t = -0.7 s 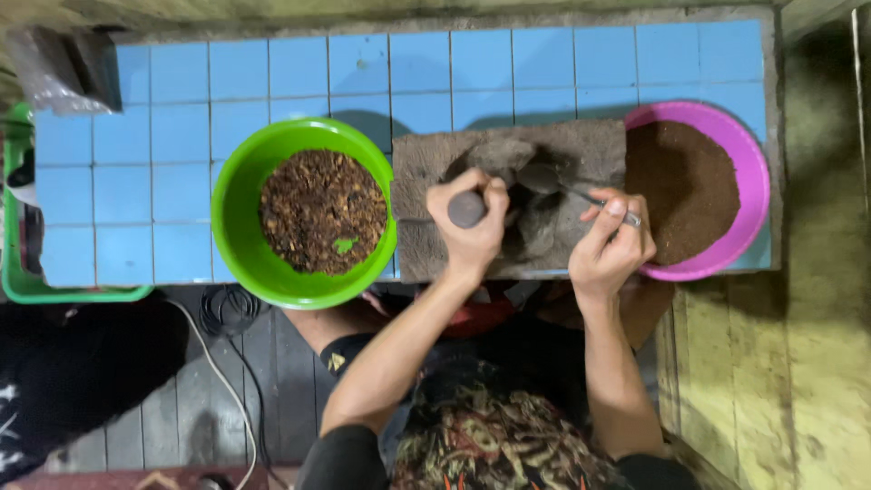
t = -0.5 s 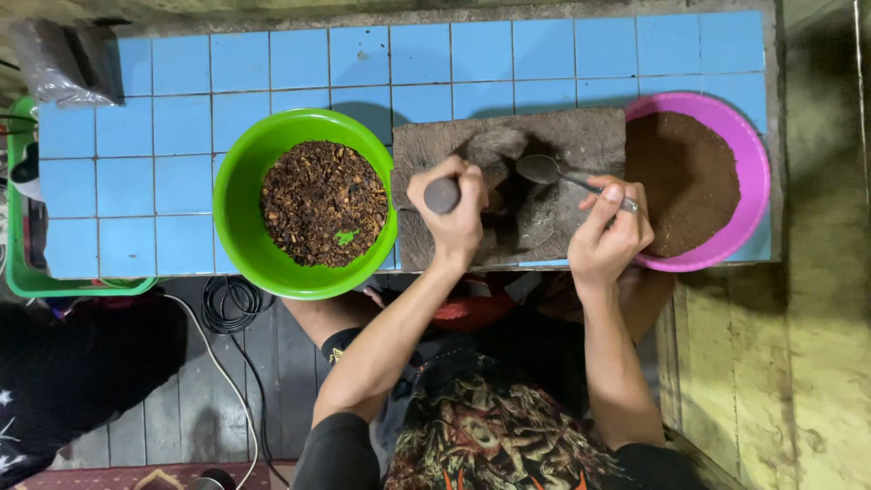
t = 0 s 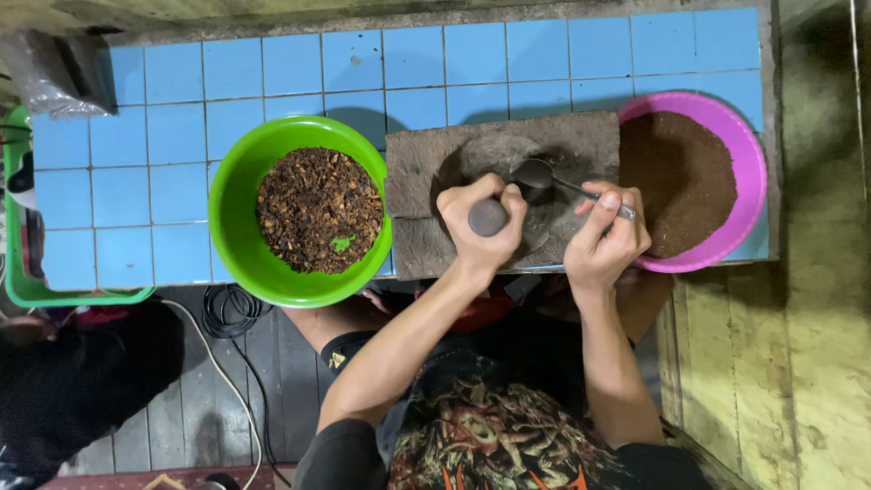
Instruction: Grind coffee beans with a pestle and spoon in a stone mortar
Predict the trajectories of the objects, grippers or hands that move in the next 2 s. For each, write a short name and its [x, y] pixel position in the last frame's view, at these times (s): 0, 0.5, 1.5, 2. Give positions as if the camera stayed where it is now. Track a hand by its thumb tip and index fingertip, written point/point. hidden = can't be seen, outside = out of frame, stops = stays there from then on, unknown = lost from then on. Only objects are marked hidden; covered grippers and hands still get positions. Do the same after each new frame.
dark grey pestle: [489, 214] [457, 188] [508, 193] [490, 190]
left hand: [512, 188]/[504, 219] [495, 155]/[484, 195] [530, 173]/[513, 203] [517, 170]/[499, 199]

